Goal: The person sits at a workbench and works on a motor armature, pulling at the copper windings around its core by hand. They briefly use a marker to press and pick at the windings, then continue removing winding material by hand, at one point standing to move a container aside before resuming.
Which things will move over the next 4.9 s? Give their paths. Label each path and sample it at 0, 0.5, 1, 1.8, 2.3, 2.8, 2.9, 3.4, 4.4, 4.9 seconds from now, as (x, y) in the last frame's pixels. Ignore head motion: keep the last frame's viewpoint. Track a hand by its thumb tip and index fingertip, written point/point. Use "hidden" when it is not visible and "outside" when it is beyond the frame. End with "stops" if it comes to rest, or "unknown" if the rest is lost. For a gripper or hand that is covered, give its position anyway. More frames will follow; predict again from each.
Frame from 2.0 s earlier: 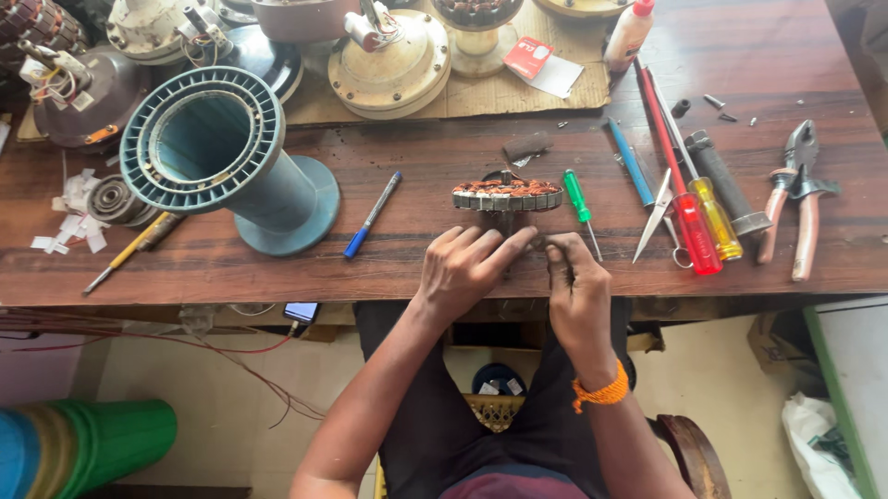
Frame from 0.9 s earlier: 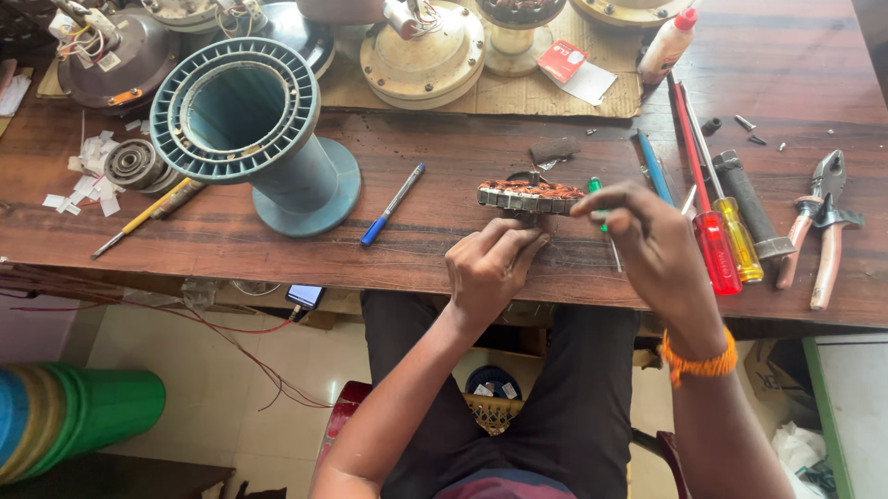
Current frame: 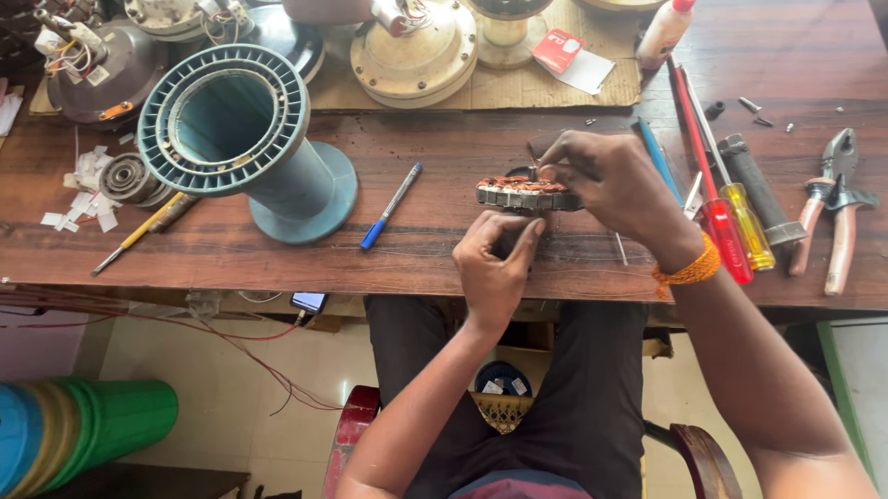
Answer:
motor armature with copper windings: (527, 195) (533, 191) (545, 198) (539, 194) (540, 190) (548, 195) stops
left hand: (539, 223)/(534, 223) (549, 227)/(551, 201) (547, 223)/(571, 172) (539, 218)/(526, 218) (539, 216)/(525, 216) (548, 215)/(550, 177) (546, 214)/(553, 176) (536, 224)/(574, 203) (534, 214)/(524, 213) (547, 216)/(547, 185)
right hand: (546, 173)/(544, 164) (564, 158)/(568, 151) (576, 223)/(578, 218) (581, 207)/(585, 199) (550, 161)/(550, 156) (577, 218)/(577, 214) (568, 225)/(569, 219) (551, 237)/(554, 236) (556, 166)/(559, 163) (569, 227)/(572, 222)

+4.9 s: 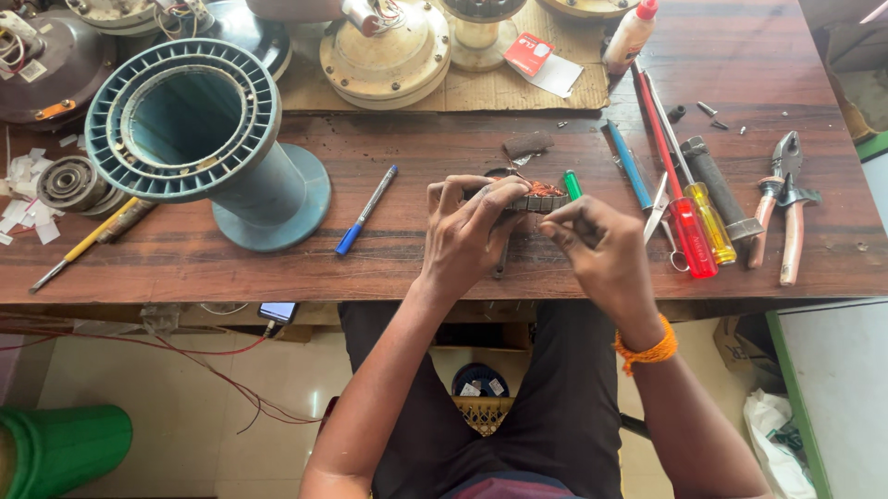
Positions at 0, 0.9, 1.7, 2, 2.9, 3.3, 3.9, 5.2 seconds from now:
left hand: (524, 217)/(525, 186) (513, 213)/(497, 220) (530, 220)/(515, 217) (523, 222)/(528, 209) (507, 214)/(491, 217) (517, 219)/(521, 197) (521, 220)/(517, 221) (518, 209)/(501, 216)
right hand: (546, 228)/(548, 223) (522, 181)/(525, 172) (562, 208)/(562, 202) (533, 239)/(537, 237) (510, 170)/(516, 162) (562, 209)/(564, 202) (542, 251)/(550, 249) (533, 171)/(532, 166)

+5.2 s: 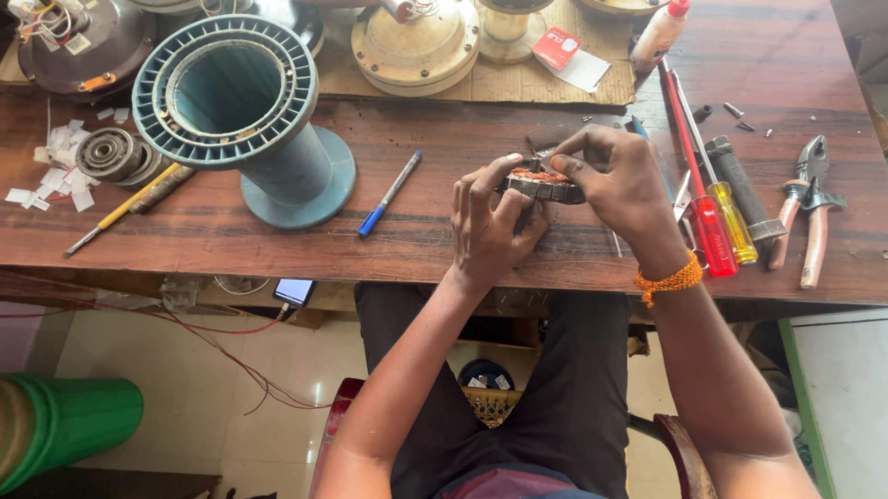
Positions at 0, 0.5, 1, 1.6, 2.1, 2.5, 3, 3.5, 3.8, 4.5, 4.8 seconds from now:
left hand: (540, 199)/(523, 205) (540, 201)/(523, 206) (549, 216)/(554, 207) (535, 205)/(520, 207) (539, 201)/(519, 207) (540, 205)/(530, 203) (552, 214)/(565, 207) (539, 204)/(521, 207) (532, 203)/(518, 202) (558, 210)/(562, 184) (556, 215)/(556, 211)
right hand: (557, 162)/(556, 157) (578, 203)/(582, 197) (556, 239)/(561, 236) (544, 184)/(552, 176) (544, 163)/(545, 160) (582, 195)/(585, 190) (563, 230)/(571, 229) (544, 185)/(552, 179) (546, 162)/(551, 154) (568, 213)/(572, 208) (565, 234)/(570, 237)

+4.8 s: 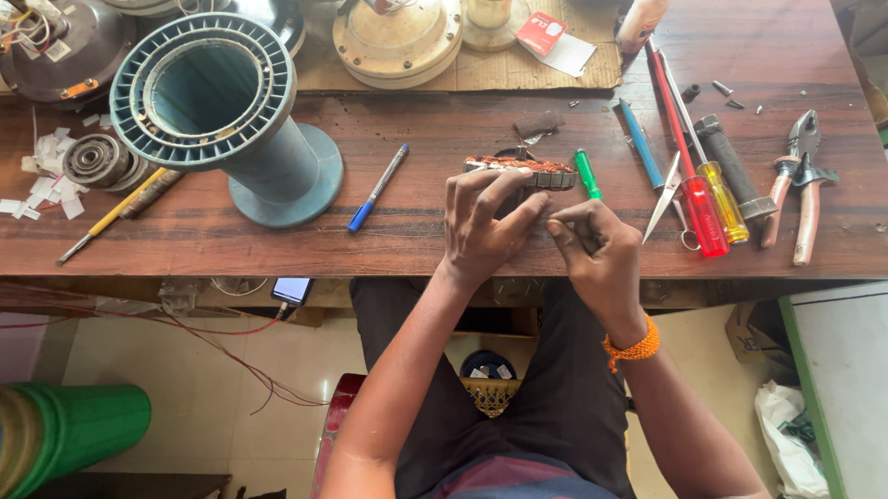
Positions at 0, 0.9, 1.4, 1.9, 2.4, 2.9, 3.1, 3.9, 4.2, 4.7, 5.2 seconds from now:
left hand: (544, 202)/(543, 198) (528, 191)/(512, 196) (530, 190)/(513, 197) (539, 203)/(545, 199) (525, 195)/(511, 199) (527, 193)/(511, 200) (529, 194)/(513, 201) (543, 206)/(547, 200) (530, 197)/(516, 200) (528, 195)/(512, 200) (539, 198)/(529, 199)
right hand: (553, 221)/(559, 223) (540, 153)/(544, 148) (564, 191)/(570, 190) (553, 226)/(559, 225) (543, 177)/(550, 174) (550, 154)/(551, 148) (564, 179)/(567, 172) (550, 223)/(557, 222) (553, 198)/(560, 194) (544, 152)/(546, 146) (563, 200)/(568, 197)

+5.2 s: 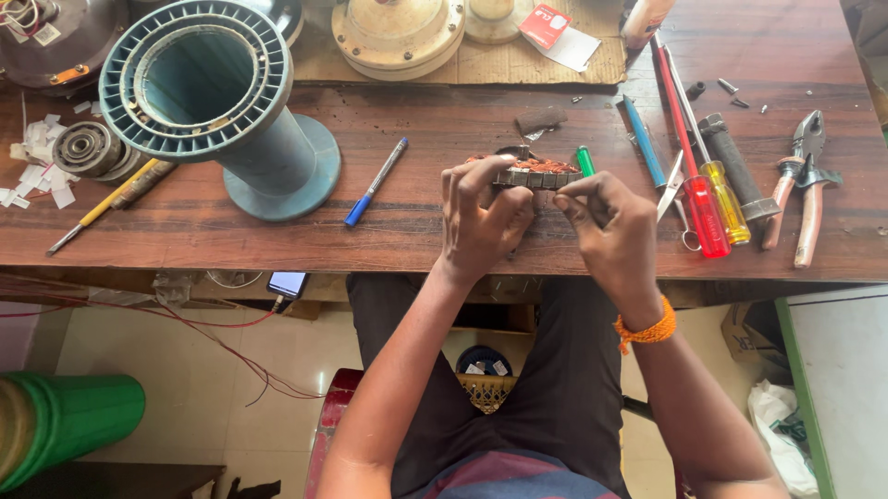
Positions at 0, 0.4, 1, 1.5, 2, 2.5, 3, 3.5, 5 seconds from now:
left hand: (537, 195)/(527, 196) (538, 197)/(532, 199) (524, 193)/(509, 200) (531, 193)/(516, 197) (536, 201)/(540, 198) (527, 195)/(516, 198) stops
right hand: (562, 197)/(567, 195) (557, 217)/(563, 214) (530, 162)/(536, 156) (564, 164)/(566, 157) (557, 206)/(562, 201) (557, 204)/(561, 198) (531, 158)/(536, 152) (561, 154)/(563, 150) (534, 163)/(541, 155)

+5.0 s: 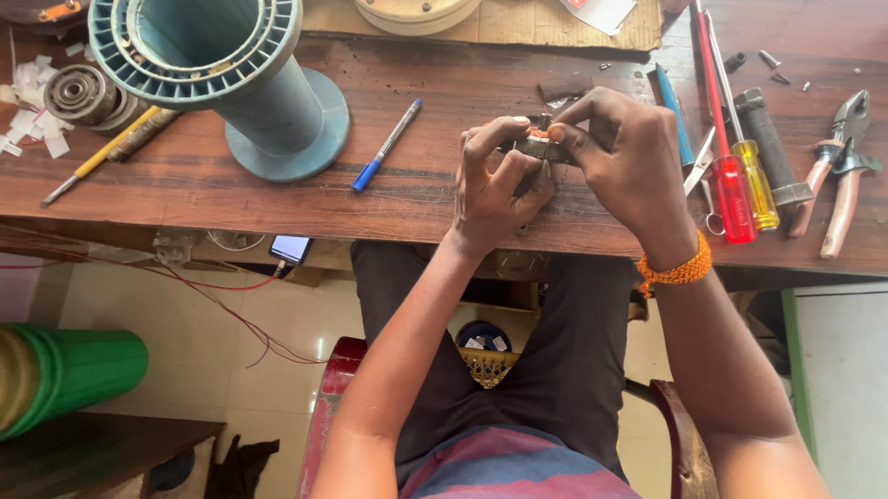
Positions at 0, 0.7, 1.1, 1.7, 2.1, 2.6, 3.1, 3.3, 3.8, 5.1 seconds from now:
motor armature with copper windings: (537, 144) (550, 147) (550, 146) (555, 149) (554, 148) (555, 149) (548, 147) (548, 147) (544, 146) (557, 144)
left hand: (544, 163)/(531, 168) (546, 165)/(534, 171) (546, 166)/(530, 170) (566, 169)/(544, 168) (563, 168)/(543, 170) (550, 175)/(554, 162) (556, 174)/(551, 181) (557, 174)/(544, 181) (554, 178)/(533, 172) (555, 162)/(536, 164)
right hand: (555, 131)/(563, 123) (594, 158)/(601, 156) (591, 141)/(598, 141) (609, 146)/(613, 141) (604, 162)/(611, 161) (573, 190)/(578, 181) (581, 200)/(580, 188) (584, 204)/(586, 193) (567, 172)/(573, 162) (571, 115)/(574, 108)

